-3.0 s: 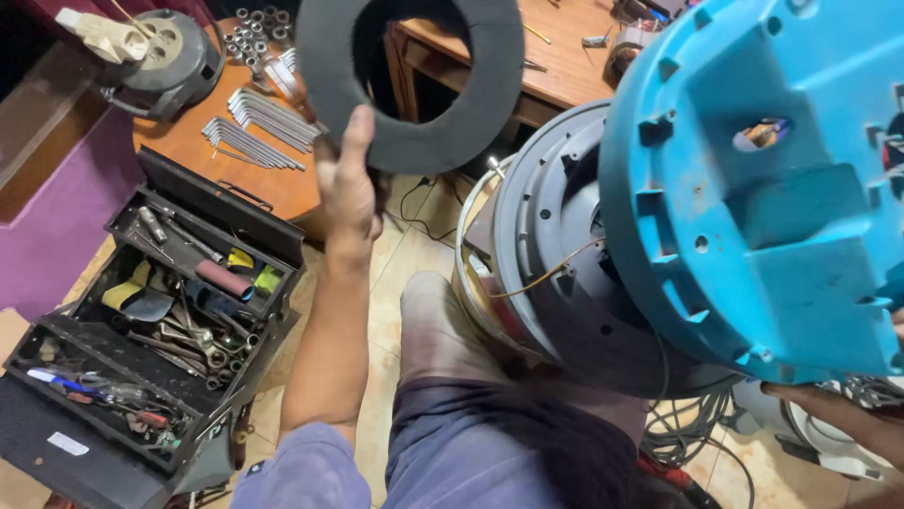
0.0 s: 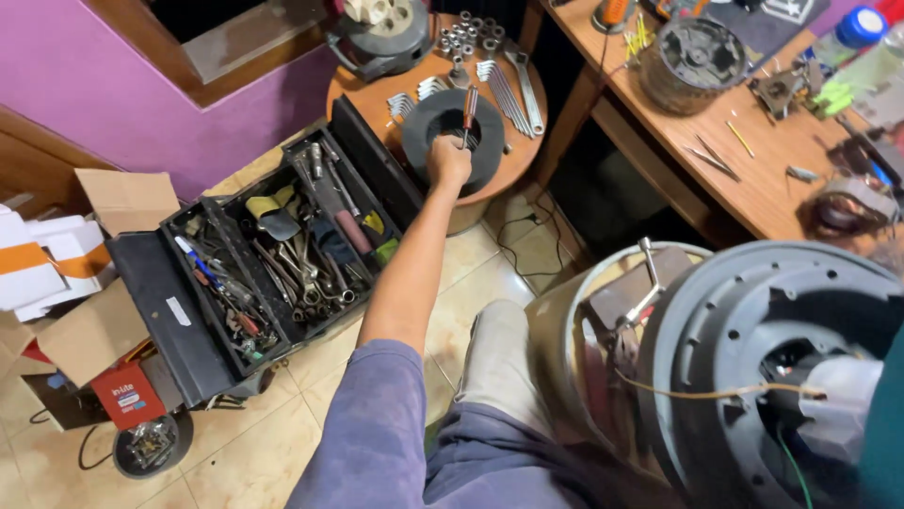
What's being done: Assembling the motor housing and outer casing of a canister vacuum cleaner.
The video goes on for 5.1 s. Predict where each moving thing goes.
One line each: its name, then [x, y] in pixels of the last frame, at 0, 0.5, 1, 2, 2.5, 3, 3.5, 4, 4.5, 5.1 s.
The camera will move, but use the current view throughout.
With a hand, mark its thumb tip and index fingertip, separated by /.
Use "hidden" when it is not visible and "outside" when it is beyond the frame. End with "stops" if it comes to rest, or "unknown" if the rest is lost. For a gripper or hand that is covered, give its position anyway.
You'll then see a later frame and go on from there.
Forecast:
black foam ring: [452, 139] [467, 121] [518, 136] stops
red-handled screwdriver: [468, 120] [461, 99] [466, 103] [484, 118] stops
blue plastic motor cover: hidden hidden hidden [882, 268] [860, 280] [820, 259] [736, 179] [674, 143] [814, 214] [809, 198]
bunch of colored motor wires: [749, 396] [749, 396] [749, 396] [749, 396] [799, 502] [776, 474] [687, 432] [741, 352] [809, 384] [890, 392]
left hand: [465, 147]/[467, 143] [462, 126]/[455, 119] [561, 87]/[544, 63] [720, 187]/[754, 161] [693, 199]/[733, 172] [650, 184]/[687, 157] [586, 139]/[611, 104] [528, 115]/[552, 91] [627, 154]/[667, 119] [634, 130]/[670, 106]

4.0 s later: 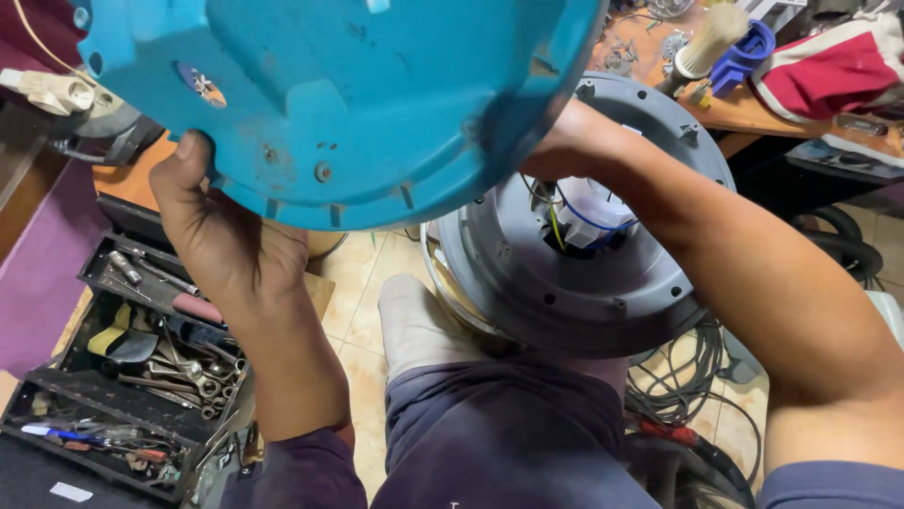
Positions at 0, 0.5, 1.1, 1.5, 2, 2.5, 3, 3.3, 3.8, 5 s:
blue plastic motor cover: [346, 92] [485, 86] [479, 76] [489, 77] [517, 84] [514, 83] [591, 92] [575, 85] [552, 77] [525, 78]
bunch of colored motor wires: [572, 219] [628, 211] [660, 183] [684, 176] [687, 191] [655, 204] [685, 235] [681, 229] [639, 221] [637, 235]
left hand: [185, 141]/[198, 108] [306, 124]/[328, 75] [300, 100]/[323, 63] [314, 103]/[336, 64] [347, 107]/[364, 64] [339, 105]/[362, 66] [418, 116]/[444, 92] [399, 109]/[424, 82] [396, 106]/[416, 81] [372, 108]/[393, 78]
right hand: [509, 165]/[501, 157] [629, 21]/[592, 5] [669, 132]/[652, 116] [688, 111]/[688, 76] [707, 127]/[737, 64] [643, 74]/[606, 79] [659, 103]/[635, 69] [690, 159]/[669, 125] [664, 149]/[661, 114] [633, 177]/[612, 159]

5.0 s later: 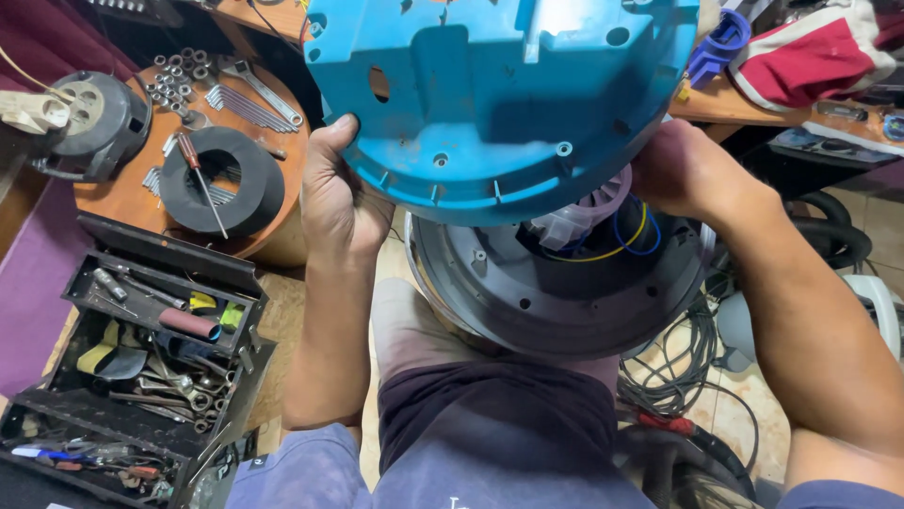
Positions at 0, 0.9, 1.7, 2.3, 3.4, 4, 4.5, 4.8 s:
blue plastic motor cover: [497, 85] [544, 81] [562, 100] [538, 122] [555, 148] [559, 138] [532, 131] [536, 131]
bunch of colored motor wires: [621, 238] [636, 226] [601, 250] [663, 277] [701, 306] [675, 331] [557, 305] [561, 294]
left hand: [343, 121]/[365, 90] [384, 117]/[406, 90] [383, 127]/[395, 89] [372, 151]/[390, 112] [390, 191]/[414, 160] [384, 176]/[411, 147] [360, 175]/[383, 139] [357, 172]/[383, 135]
right hand: [616, 178]/[594, 162] [677, 106]/[667, 112] [848, 74]/[718, 65] [696, 344]/[742, 311] [680, 363]/[678, 349] [694, 341]/[724, 338] [613, 328]/[564, 303] [631, 317]/[586, 292]

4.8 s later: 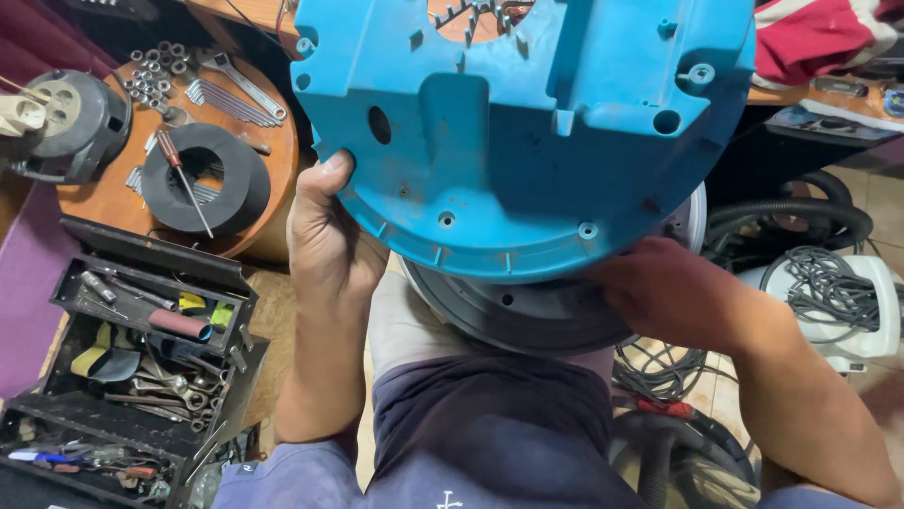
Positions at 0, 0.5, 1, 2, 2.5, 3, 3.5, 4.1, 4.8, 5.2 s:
blue plastic motor cover: [520, 110] [581, 75] [671, 62] [706, 71] [745, 66] [754, 48] [709, 35] [777, 31] [636, 112] [610, 120]
bunch of colored motor wires: [551, 277] [557, 253] [544, 238] [559, 243] [563, 236] [557, 237] [550, 245] [552, 241] hidden hidden
left hand: [336, 159]/[361, 121] [389, 113]/[414, 91] [423, 153]/[422, 148] [521, 120]/[535, 101] [514, 144]/[513, 148] [493, 112]/[508, 111] [591, 37]/outside [557, 140]/[567, 123] [443, 82]/[470, 66] [403, 66]/[456, 68]
right hand: [625, 299]/[578, 275] [827, 68]/[777, 28] [888, 83]/[821, 9] outside outside outside [897, 107]/[886, 82] outside [815, 158]/[796, 160] [843, 124]/[764, 149]

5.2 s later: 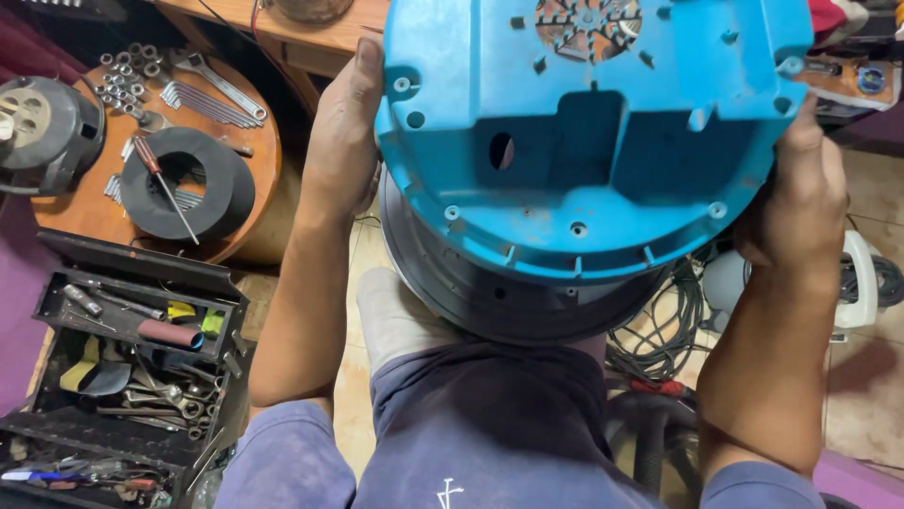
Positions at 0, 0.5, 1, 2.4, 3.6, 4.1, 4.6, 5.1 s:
blue plastic motor cover: [586, 99] [563, 148] [550, 168] [555, 164] [554, 153] stops
left hand: [367, 49]/[426, 50] [391, 145]/[393, 113] [406, 166]/[394, 128] [407, 155]/[399, 119] [413, 183]/[379, 140] [418, 187]/[382, 140] [430, 190]/[382, 142] [429, 185]/[384, 138]
right hand: [824, 93]/[745, 124] [745, 172]/[703, 150] [708, 200]/[683, 172] [650, 245]/[693, 157] [682, 191]/[696, 92] [663, 218]/[712, 109] [661, 221]/[705, 100] [663, 221]/[716, 103]

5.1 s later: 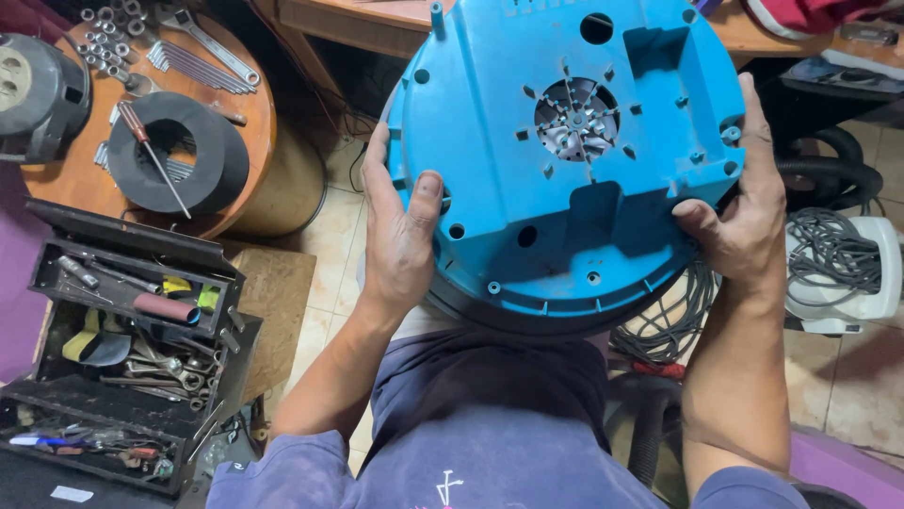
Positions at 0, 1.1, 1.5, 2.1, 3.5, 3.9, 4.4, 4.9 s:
blue plastic motor cover: [568, 141] [573, 142] [571, 145] [572, 154] stops
left hand: [431, 177]/[382, 121] [428, 160]/[381, 105] [432, 170]/[391, 117] [434, 167]/[391, 115] [413, 80]/[430, 58] [429, 184]/[400, 119] [429, 141]/[400, 84] [432, 128]/[421, 70]
right hand: [684, 219]/[748, 87] [680, 225]/[761, 99] [680, 227]/[758, 103] [675, 242]/[757, 120] [670, 290]/[737, 204] [801, 125]/[732, 63] [727, 171]/[708, 100] [716, 200]/[716, 133]

